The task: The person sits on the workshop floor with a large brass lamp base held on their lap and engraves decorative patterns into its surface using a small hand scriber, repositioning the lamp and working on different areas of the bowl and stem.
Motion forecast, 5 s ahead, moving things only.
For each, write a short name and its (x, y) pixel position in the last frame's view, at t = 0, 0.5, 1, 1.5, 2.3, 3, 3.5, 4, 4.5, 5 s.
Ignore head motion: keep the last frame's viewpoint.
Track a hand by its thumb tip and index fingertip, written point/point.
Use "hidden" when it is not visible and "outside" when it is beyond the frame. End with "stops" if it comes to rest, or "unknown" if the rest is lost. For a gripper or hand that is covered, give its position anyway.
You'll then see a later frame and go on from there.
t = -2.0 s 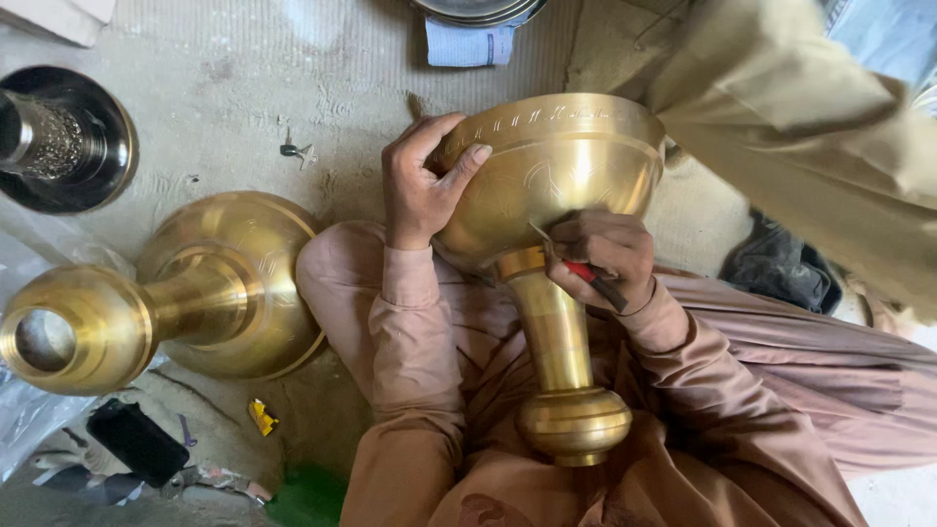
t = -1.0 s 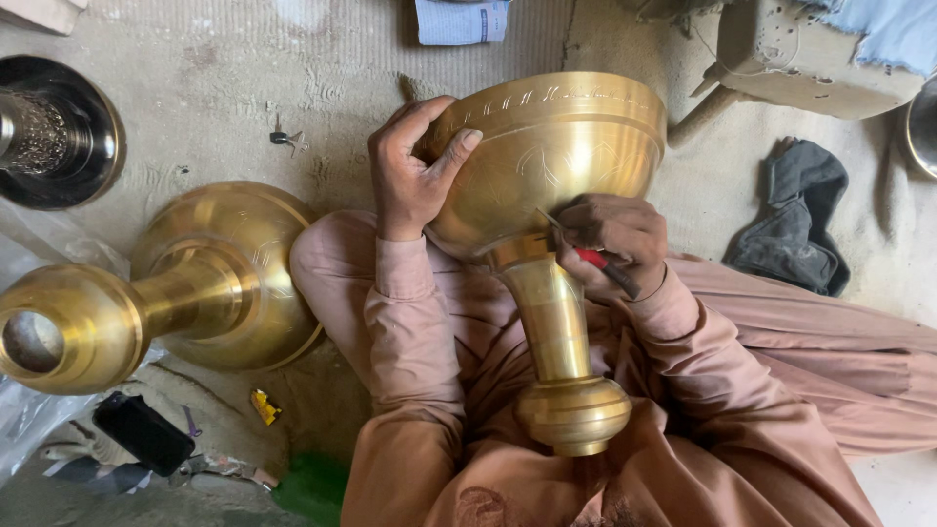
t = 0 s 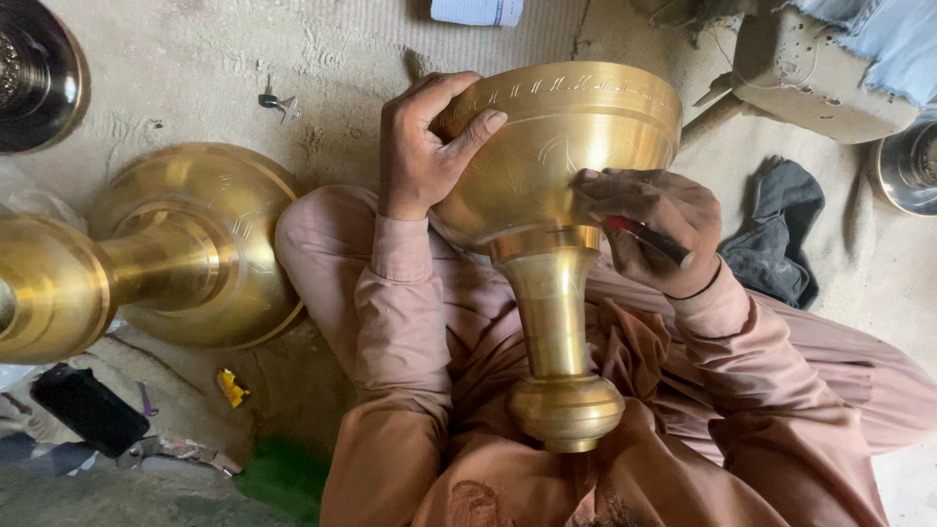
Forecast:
large brass lamp base: (545, 203) (550, 202) (546, 205) (547, 203) (548, 205) (547, 205) (546, 205) (543, 204) (572, 204) (552, 207)
red and black hand scriber: (630, 228) (636, 220) (640, 238) (632, 228) (632, 249) (610, 252) (599, 262) (612, 340) (630, 308) (644, 183)
left hand: (505, 113)/(484, 81) (504, 113)/(479, 78) (503, 115)/(485, 82) (504, 113)/(484, 81) (500, 115)/(479, 83) (499, 118)/(477, 81) (499, 116)/(475, 81) (407, 178)/(398, 173) (539, 113)/(515, 69) (524, 119)/(500, 75)
right hand: (590, 208)/(603, 200) (604, 203)/(606, 193) (609, 220)/(609, 208) (593, 207)/(603, 201) (593, 220)/(608, 220) (580, 223)/(596, 237) (563, 237)/(579, 241) (578, 333)/(593, 332) (596, 293)/(605, 295) (599, 162)/(616, 168)

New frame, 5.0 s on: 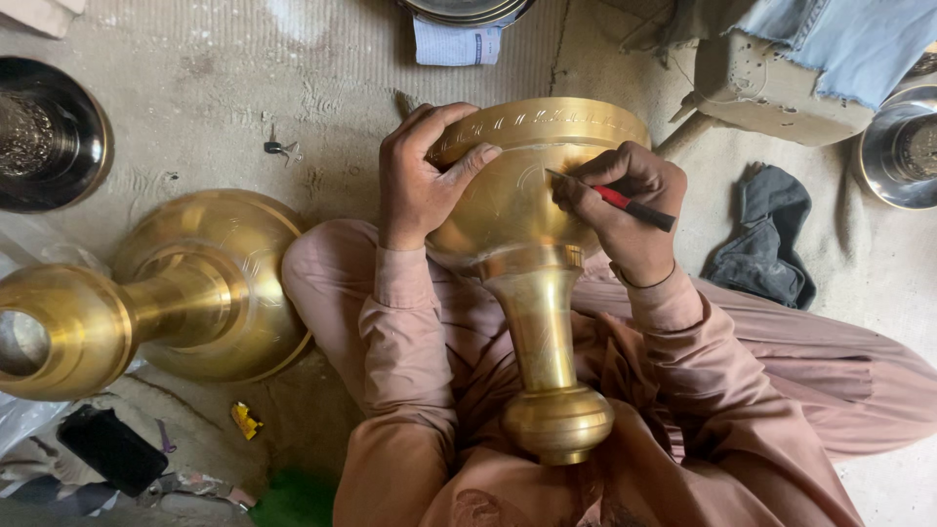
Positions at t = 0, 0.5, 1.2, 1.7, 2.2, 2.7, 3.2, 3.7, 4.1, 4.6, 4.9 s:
red and black hand scriber: (613, 198) (611, 210) (581, 258) (612, 223) (608, 187) (612, 185) (624, 205) (636, 228) (611, 216) (603, 196) (609, 202)
right hand: (570, 182)/(586, 186) (569, 196)/(582, 201) (550, 244)/(562, 245) (591, 207)/(591, 201) (567, 186)/(577, 173) (574, 190)/(579, 179) (582, 206)/(591, 198) (601, 223)/(596, 210) (579, 210)/(579, 203) (564, 198)/(574, 185) (577, 204)/(577, 195)

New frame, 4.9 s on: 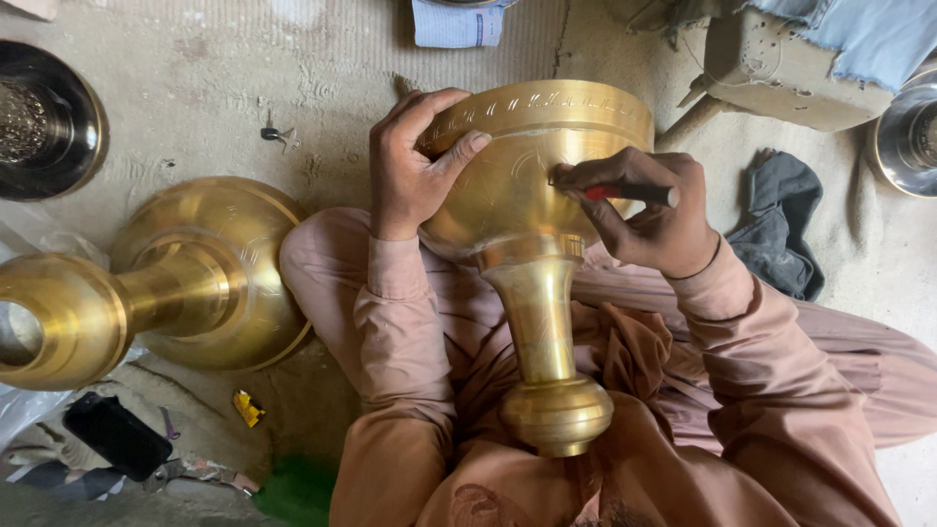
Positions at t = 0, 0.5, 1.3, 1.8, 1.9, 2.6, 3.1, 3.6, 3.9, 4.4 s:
red and black hand scriber: (612, 190) (623, 211) (627, 232) (602, 217) (602, 218) (590, 239) (574, 254) (585, 259) (593, 246) (582, 260)
right hand: (579, 193)/(579, 183) (586, 211)/(583, 189) (584, 218)/(598, 212) (566, 190)/(581, 200) (567, 192)/(579, 202) (554, 223)/(564, 224) (539, 229)/(560, 242) (549, 234)/(565, 242) (562, 227)/(577, 228) (544, 233)/(567, 249)

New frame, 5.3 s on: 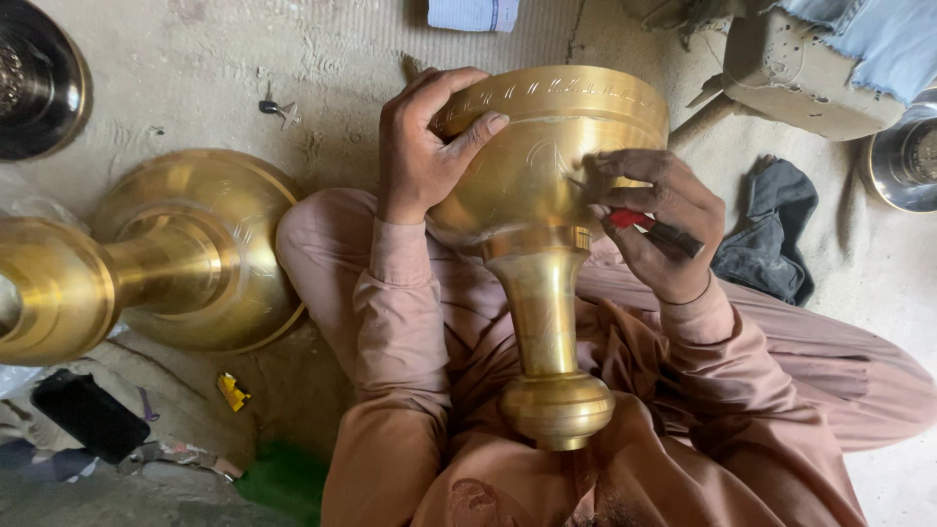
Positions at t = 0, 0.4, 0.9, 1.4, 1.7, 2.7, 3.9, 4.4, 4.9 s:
red and black hand scriber: (634, 220) (621, 224) (630, 219) (632, 239) (624, 228) (607, 252) (590, 260) (597, 333) (602, 337)
left hand: (507, 116)/(484, 79) (506, 115)/(483, 75) (509, 118)/(486, 75) (507, 117)/(484, 75) (507, 118)/(484, 76) (506, 116)/(482, 77) (507, 116)/(486, 75) (413, 177)/(416, 156) (509, 125)/(489, 86)
right hand: (593, 202)/(604, 197) (575, 210)/(590, 197) (590, 210)/(594, 193) (595, 218)/(597, 211) (578, 211)/(591, 199) (577, 229)/(595, 233) (555, 231)/(576, 245) (565, 323)/(578, 323) (567, 323)/(581, 325)

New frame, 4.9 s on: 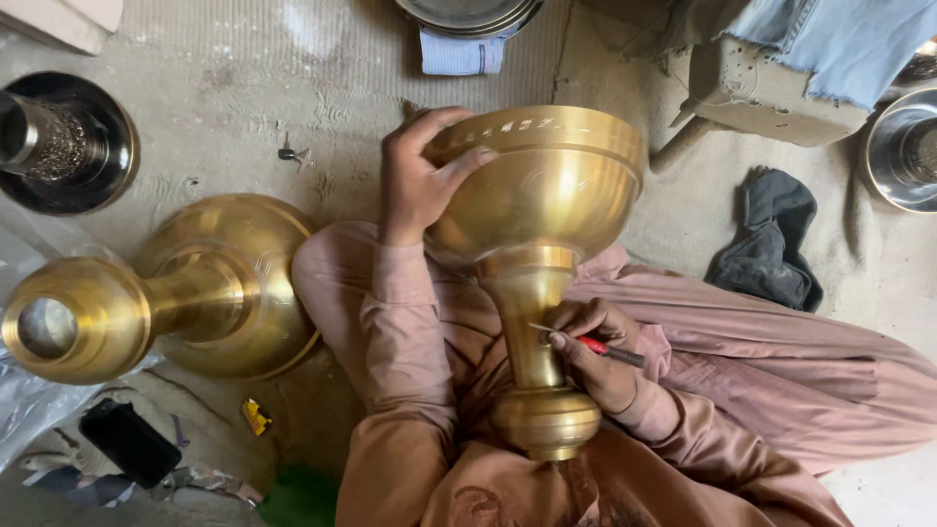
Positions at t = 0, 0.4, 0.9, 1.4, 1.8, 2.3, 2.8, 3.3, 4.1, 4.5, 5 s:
red and black hand scriber: (590, 344) (601, 225) (604, 201) (593, 227) (577, 249) (587, 252) (602, 191) (604, 178) (625, 209) (624, 224) (606, 195)
right hand: (556, 333)/(570, 334) (568, 205)/(579, 206) (568, 182)/(581, 191) (555, 210)/(568, 219) (546, 233)/(568, 241) (551, 223)/(560, 233) (572, 186)/(577, 176) (568, 181)/(571, 168) (589, 214)/(593, 204) (591, 217)/(588, 211) (565, 193)/(577, 185)

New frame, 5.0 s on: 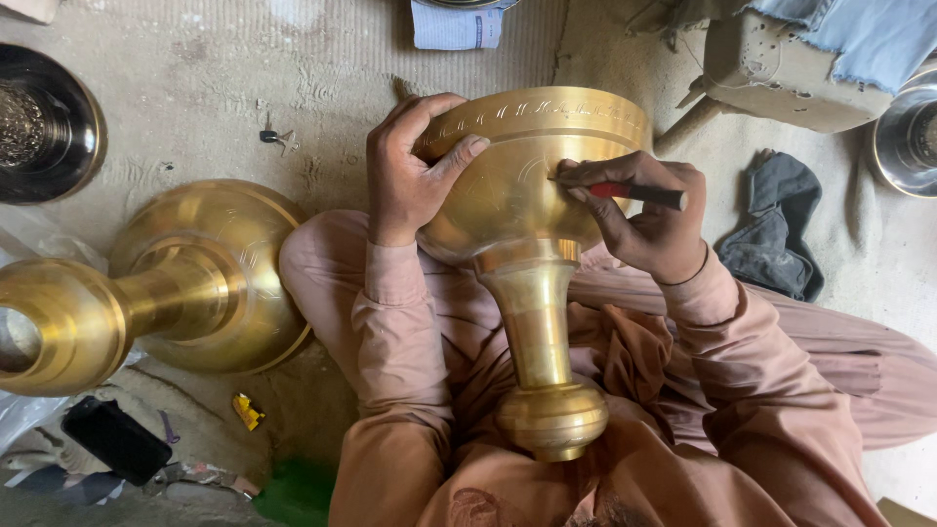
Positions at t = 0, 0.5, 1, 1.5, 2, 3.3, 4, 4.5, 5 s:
red and black hand scriber: (619, 190) (626, 197) (638, 219) (614, 230) (604, 226) (596, 258) (589, 256) (580, 269) (615, 222)
right hand: (574, 187)/(588, 179) (590, 200)/(595, 194) (604, 220)/(610, 210) (584, 214)/(598, 215) (569, 203)/(584, 213) (563, 234)/(575, 240) (558, 234)/(576, 247) (548, 249)/(562, 252) (584, 213)/(593, 206)

